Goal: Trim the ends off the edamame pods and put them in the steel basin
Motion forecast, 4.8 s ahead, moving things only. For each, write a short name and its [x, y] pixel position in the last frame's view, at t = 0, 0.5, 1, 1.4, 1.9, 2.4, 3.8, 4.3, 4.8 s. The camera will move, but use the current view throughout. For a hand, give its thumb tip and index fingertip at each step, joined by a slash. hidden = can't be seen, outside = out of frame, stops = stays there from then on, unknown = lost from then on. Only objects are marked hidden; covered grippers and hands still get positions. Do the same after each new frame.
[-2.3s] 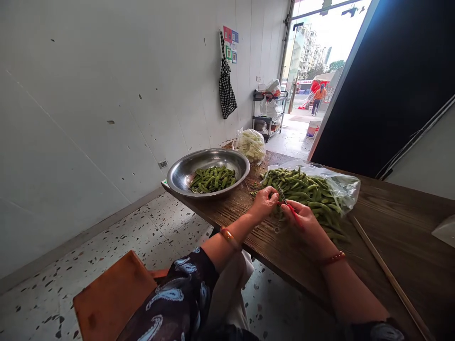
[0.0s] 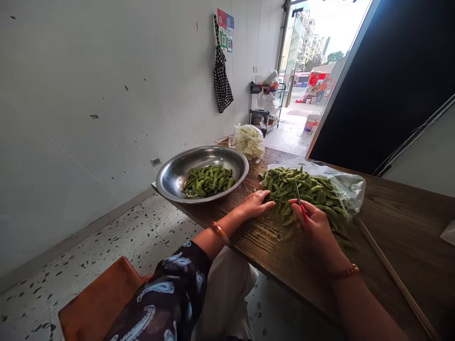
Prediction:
red-handled scissors: [300, 203] [306, 199] [305, 200] [307, 201] [310, 201] [323, 198] [304, 201] [296, 205] [297, 209]
green edamame pod: hidden hidden hidden [259, 185] [273, 206] [290, 199] [294, 190] [287, 195] [288, 198]
left hand: [275, 203]/[273, 191] [262, 181]/[268, 176] [258, 183]/[262, 182] [256, 189]/[257, 190] [271, 214]/[267, 215] [288, 206]/[284, 209] [298, 199]/[293, 199] [294, 195]/[292, 200] [296, 199]/[294, 204]
right hand: [293, 206]/[289, 204] [299, 202]/[295, 200] [299, 203]/[294, 201] [300, 202]/[297, 200] [301, 202]/[298, 200] [315, 195]/[311, 194] [295, 201]/[293, 199] [289, 208]/[291, 202] [286, 212]/[292, 200]

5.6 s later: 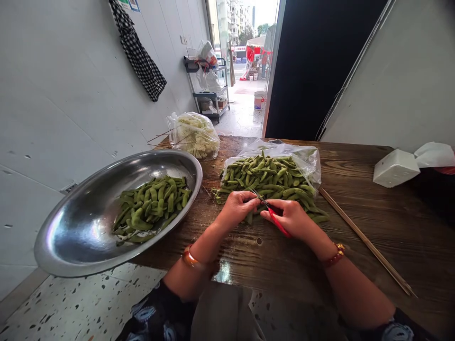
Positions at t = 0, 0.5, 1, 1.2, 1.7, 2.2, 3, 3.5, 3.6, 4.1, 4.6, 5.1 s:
red-handled scissors: [269, 209] [269, 209] [272, 207] [276, 200] [272, 204] [274, 203] [270, 205] [277, 198] stops
green edamame pod: [256, 201] [256, 201] [256, 196] [250, 190] [252, 190] [257, 191] [250, 190] [227, 184] hidden hidden hidden hidden
left hand: [263, 201]/[260, 210] [263, 201]/[259, 211] [263, 200]/[264, 201] [250, 187]/[249, 188] [248, 186]/[248, 186] [252, 189]/[253, 190] [249, 186]/[248, 188] [236, 185]/[236, 182] [237, 188]/[241, 180] [239, 187]/[242, 183] [245, 186]/[242, 185] [241, 183]/[242, 182]
right hand: [261, 214]/[261, 214] [261, 216]/[261, 211] [263, 211]/[262, 204] [266, 204]/[265, 195] [262, 211]/[263, 193] [263, 207]/[265, 192] [262, 208]/[261, 198] [268, 203]/[267, 193] stops

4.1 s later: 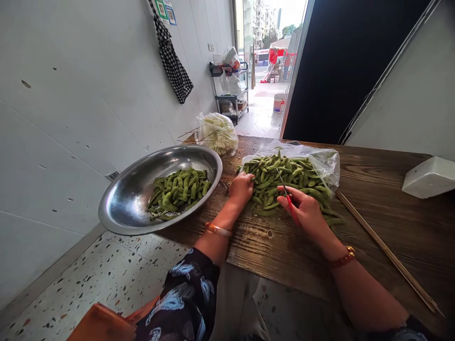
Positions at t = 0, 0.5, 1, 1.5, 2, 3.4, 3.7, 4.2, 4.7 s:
green edamame pod: hidden [250, 177] [251, 175] [252, 179] [257, 182] [265, 190] [264, 190] [257, 181] [261, 184]
left hand: [253, 182]/[256, 178] [260, 179]/[257, 179] [256, 176]/[257, 176] [264, 180]/[260, 182] [267, 183]/[266, 186] [276, 193]/[273, 198] [276, 194]/[272, 194] [264, 182]/[262, 181] [270, 185]/[264, 186]
right hand: [278, 199]/[277, 190] [279, 198]/[278, 188] [279, 199]/[279, 190] [277, 200]/[277, 192] [273, 205]/[274, 194] [273, 206]/[273, 200] [274, 204]/[273, 200] [272, 206]/[274, 195] [274, 203]/[277, 191]

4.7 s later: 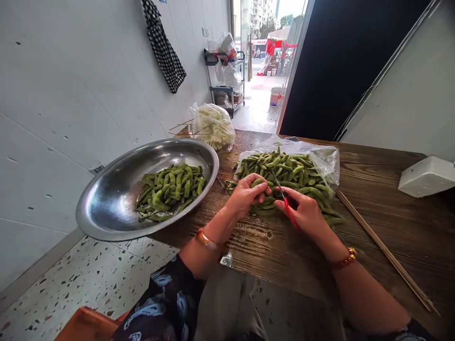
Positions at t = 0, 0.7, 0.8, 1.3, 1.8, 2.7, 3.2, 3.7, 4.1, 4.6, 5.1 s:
red-handled scissors: [285, 200] [281, 202] [282, 202] [281, 202] [294, 194] [282, 201] [281, 201] [285, 199] [282, 201] [283, 201] [286, 198]
green edamame pod: hidden hidden hidden hidden [256, 185] [263, 190] [263, 191] [261, 184] [263, 188] [264, 187] [242, 185]
left hand: [271, 184]/[265, 185] [279, 190]/[276, 192] [281, 192]/[278, 192] [278, 190]/[276, 193] [267, 188]/[265, 189] [276, 191]/[273, 194] [277, 192]/[274, 197] [266, 181]/[261, 182] [271, 185]/[266, 187] [271, 185]/[266, 190] [246, 171]/[244, 174]
right hand: [275, 203]/[277, 190] [273, 206]/[276, 190] [273, 206]/[275, 189] [274, 205]/[273, 193] [284, 196]/[283, 185] [274, 206]/[274, 192] [273, 206]/[272, 193] [275, 202]/[276, 191] [272, 206]/[274, 191] [274, 204]/[275, 190] [277, 201]/[279, 189]

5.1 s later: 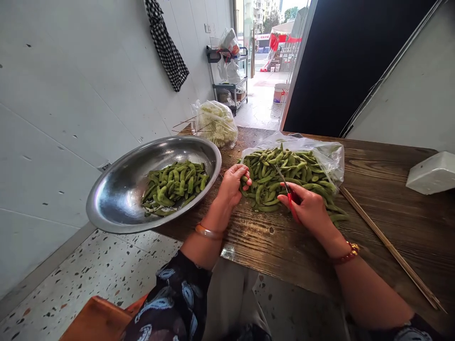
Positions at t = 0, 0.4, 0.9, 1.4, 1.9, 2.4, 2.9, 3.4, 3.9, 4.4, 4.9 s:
red-handled scissors: [289, 194] [288, 195] [288, 195] [288, 196] [287, 197] [283, 199] [282, 200] [281, 202] [288, 194] [289, 195] [285, 195]
green edamame pod: hidden hidden [242, 172] [256, 186] [258, 182] [264, 186] [264, 187] [262, 187] [265, 180] [271, 183] [265, 181]
left hand: [249, 167]/[246, 170] [257, 182]/[250, 185] [247, 172]/[246, 171] [262, 189]/[259, 190] [270, 183]/[265, 182] [278, 189]/[275, 191] [278, 190]/[273, 193] [276, 192]/[272, 194] [264, 175]/[258, 177] [272, 181]/[266, 183] [268, 176]/[262, 180]
right hand: [279, 197]/[281, 185] [279, 196]/[281, 185] [280, 196]/[281, 185] [278, 196]/[281, 185] [277, 199]/[279, 186] [274, 204]/[275, 188] [274, 204]/[274, 190] [273, 206]/[270, 195] [278, 198]/[277, 187] [278, 198]/[279, 186] [276, 199]/[274, 192]

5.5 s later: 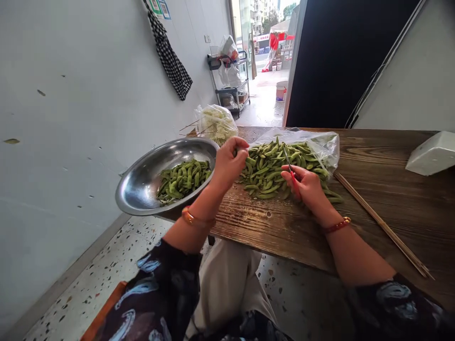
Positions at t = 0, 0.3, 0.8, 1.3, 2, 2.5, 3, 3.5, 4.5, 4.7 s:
red-handled scissors: [292, 174] [291, 176] [290, 175] [289, 177] [294, 173] [293, 174] [286, 177] [278, 184] stops
green edamame pod: hidden hidden hidden hidden hidden [274, 193] [263, 166] [261, 171] [262, 176] [261, 176]
left hand: [244, 153]/[247, 150] [203, 148]/[203, 140] [239, 179]/[244, 178] [241, 166]/[243, 167] [272, 200]/[276, 200] [269, 199]/[272, 199] [269, 169]/[270, 169] [269, 173]/[270, 175] [271, 176]/[271, 182] [270, 176]/[268, 183]
right hand: [282, 174]/[280, 170] [282, 175]/[280, 170] [280, 176]/[278, 172] [279, 177]/[278, 172] [284, 172]/[284, 167] [282, 173]/[283, 168] [275, 179]/[276, 172] [269, 190]/[270, 175] [268, 191]/[270, 178] [268, 190]/[268, 179]

